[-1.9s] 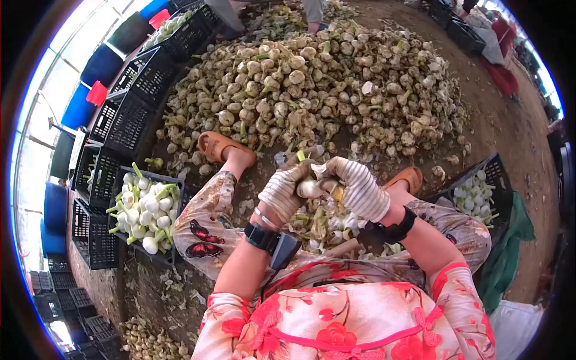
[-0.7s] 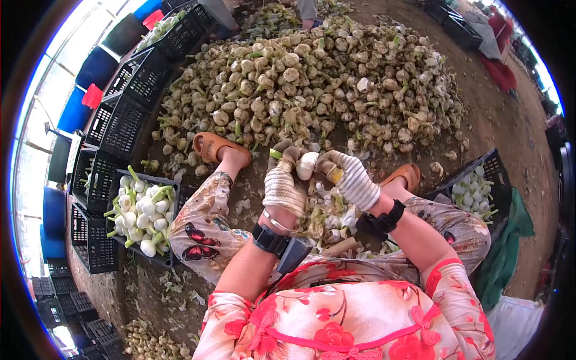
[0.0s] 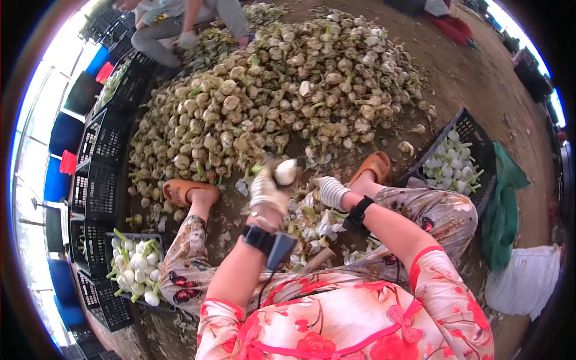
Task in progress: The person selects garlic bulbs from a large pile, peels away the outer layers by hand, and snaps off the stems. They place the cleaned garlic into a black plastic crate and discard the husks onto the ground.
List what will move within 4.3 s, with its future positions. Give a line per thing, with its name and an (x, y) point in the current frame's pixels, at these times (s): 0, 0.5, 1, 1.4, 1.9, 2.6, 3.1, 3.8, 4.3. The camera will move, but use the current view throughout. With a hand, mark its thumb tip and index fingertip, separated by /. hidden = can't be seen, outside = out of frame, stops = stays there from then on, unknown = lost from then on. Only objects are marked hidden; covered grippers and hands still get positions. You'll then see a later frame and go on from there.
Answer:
small yellow-handled knife: hidden hidden (301, 137) (277, 175) (278, 193) (279, 197) (271, 206) (281, 188) hidden
garlic bulb with green stem: hidden hidden (276, 152) (254, 185) (247, 195) (235, 201) (238, 197) (257, 199) (247, 192)
left hand: (275, 158)/(282, 159) (290, 167)/(294, 166) (285, 158)/(272, 141) (268, 197)/(246, 174) (244, 201)/(234, 183) (235, 213)/(231, 182) (233, 192)/(233, 182) (248, 199)/(244, 182) (226, 188)/(233, 177)
right hand: (311, 194)/(311, 188) (327, 134)/(330, 124) (286, 131)/(281, 131) (264, 171)/(261, 171) (265, 190)/(259, 185) (260, 191)/(257, 187) (259, 199)/(255, 192) (264, 188)/(263, 187) (290, 210)/(296, 205)

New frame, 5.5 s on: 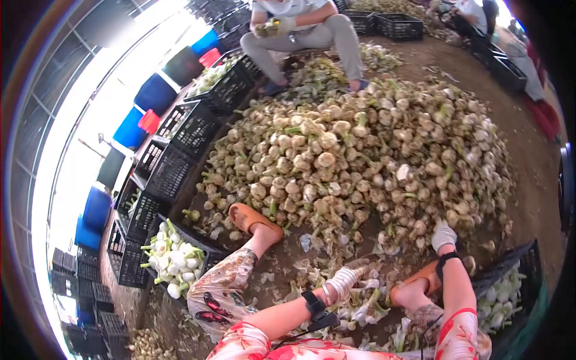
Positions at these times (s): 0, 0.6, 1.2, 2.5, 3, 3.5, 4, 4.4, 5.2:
small yellow-handled knife: hidden (403, 245) (327, 305) (340, 292) (348, 294) (326, 315) (305, 333) (329, 306) (328, 300)
garlic bulb with green stem: hidden (405, 234) (301, 305) (311, 273) (308, 296) (289, 294) (297, 275) (294, 269) (307, 292)
left hand: (369, 268)/(370, 262) (357, 252)/(368, 254) (284, 297)/(299, 290) (310, 287)/(289, 267) (287, 307)/(306, 279) (261, 286)/(284, 274) (284, 264)/(299, 265) (273, 262)/(294, 269) (301, 285)/(306, 275)
right hand: (438, 235)/(439, 223) (408, 224)/(408, 226) (311, 294)/(312, 289) (335, 282)/(335, 272) (337, 287)/(335, 276) (353, 302)/(352, 288) (299, 321)/(292, 316) (326, 303)/(327, 281) (314, 291)/(317, 283)

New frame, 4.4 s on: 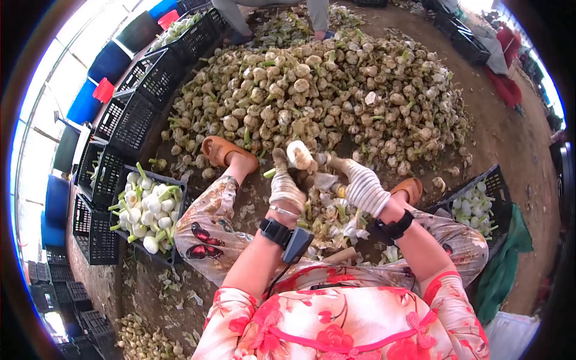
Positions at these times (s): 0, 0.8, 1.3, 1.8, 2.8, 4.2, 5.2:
small yellow-handled knife: (339, 190) (339, 181) (342, 181) (339, 183) (350, 181) (347, 169) (339, 175)
garlic bulb with green stem: (299, 156) (316, 176) (320, 174) (278, 174) hidden hidden hidden
garlic bulb with green stem: hidden hidden hidden hidden (283, 114) (309, 169) (306, 170)
left hand: (278, 149)/(298, 158) (311, 167)/(312, 160) (311, 173)/(306, 161) (255, 165)/(269, 163) (282, 119)/(280, 124) (321, 182)/(309, 156) (281, 163)/(306, 168)
right hand: (336, 186)/(333, 164) (326, 169)/(323, 167) (336, 173)/(335, 163) (330, 179)/(322, 174) (344, 179)/(344, 176) (333, 161)/(329, 162) (328, 167)/(324, 160)

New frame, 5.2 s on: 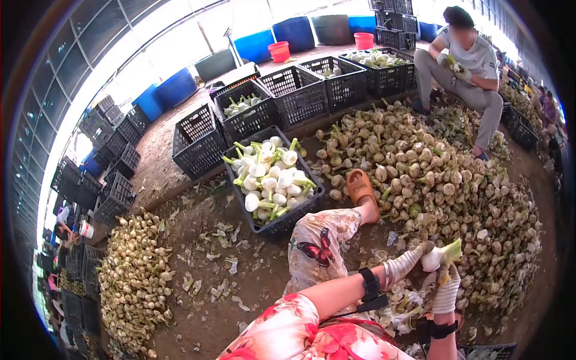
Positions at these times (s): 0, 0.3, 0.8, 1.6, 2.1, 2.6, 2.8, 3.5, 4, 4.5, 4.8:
small yellow-handled knife: (444, 277) (443, 277) (431, 281) (445, 285) (449, 273) (438, 281) (446, 266) (429, 262) (433, 259) (414, 263) (417, 282)
garlic bulb with green stem: (433, 259) (426, 259) (425, 261) (436, 255) (432, 262) (417, 235) (416, 244) (415, 249) (413, 242) (400, 241) (357, 220)
left hand: (432, 245)/(437, 258) (426, 268)/(427, 250) (428, 265)/(428, 255) (438, 246)/(438, 239) (435, 252)/(437, 252) (414, 220)/(427, 222) (409, 217)/(425, 219) (420, 236)/(422, 226) (407, 213)/(419, 216) (388, 218)/(399, 224) (347, 200)/(356, 205)
right hand: (443, 267)/(442, 260) (440, 268)/(438, 261) (426, 271)/(426, 264) (441, 273)/(439, 269) (450, 264)/(449, 264) (435, 273)/(433, 269) (444, 250)/(433, 254) (424, 255)/(420, 257) (431, 244)/(421, 253) (408, 251)/(405, 256) (413, 280)/(412, 276)

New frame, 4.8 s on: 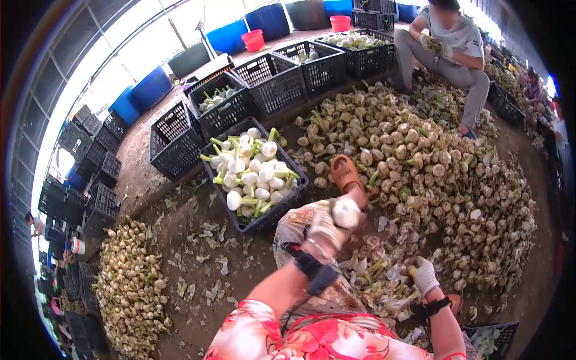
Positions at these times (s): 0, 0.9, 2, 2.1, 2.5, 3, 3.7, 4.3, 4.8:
small yellow-handled knife: (413, 270) hidden (462, 246) (468, 248) (452, 268) (449, 277) (453, 271) (455, 261) (442, 259)
garlic bulb with green stem: hidden (439, 245) (460, 226) (459, 234) (446, 254) (439, 262) (441, 249) (438, 257) (424, 244)
left hand: (333, 193)/(343, 197) (447, 251)/(447, 238) (459, 226)/(459, 223) (462, 242)/(463, 220) (448, 262)/(452, 240) (434, 248)/(438, 244) (443, 238)/(445, 241) (442, 272)/(447, 248) (429, 239)/(430, 231)
right hand: (408, 267)/(407, 264) (438, 242)/(437, 236) (466, 234)/(473, 227) (470, 238)/(466, 234) (450, 255)/(446, 256) (444, 269)/(445, 260) (451, 260)/(451, 251) (456, 253)/(454, 245) (442, 252)/(441, 249)

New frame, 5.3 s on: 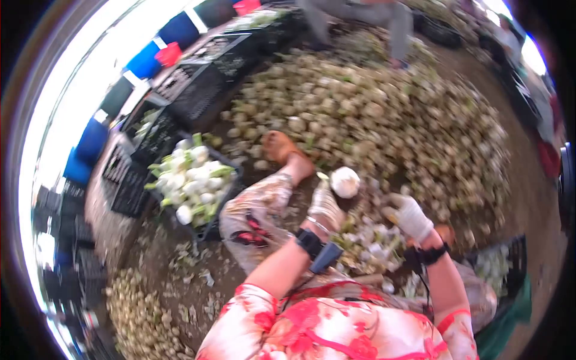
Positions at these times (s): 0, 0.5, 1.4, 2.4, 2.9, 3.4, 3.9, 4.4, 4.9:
small yellow-handled knife: hidden hidden hidden (417, 201) (411, 209) (406, 214) (394, 214) (416, 205) (407, 217)
garlic bulb with green stem: hidden hidden hidden (395, 203) (392, 211) (381, 195) (378, 187) (387, 200) (384, 200)
left hand: (326, 174)/(344, 173) (192, 121)/(207, 123) (373, 180)/(373, 179) (401, 202)/(398, 177) (384, 193)/(397, 188) (382, 188)/(387, 176) (384, 198)/(376, 172) (386, 210)/(384, 186) (386, 212)/(386, 191)
right hand: (385, 210)/(381, 203) (377, 217)/(378, 216) (405, 156)/(412, 148) (407, 190)/(399, 195) (405, 196)/(399, 196) (401, 202)/(398, 191) (395, 198)/(394, 188) (407, 196)/(402, 195) (400, 206)/(402, 202)

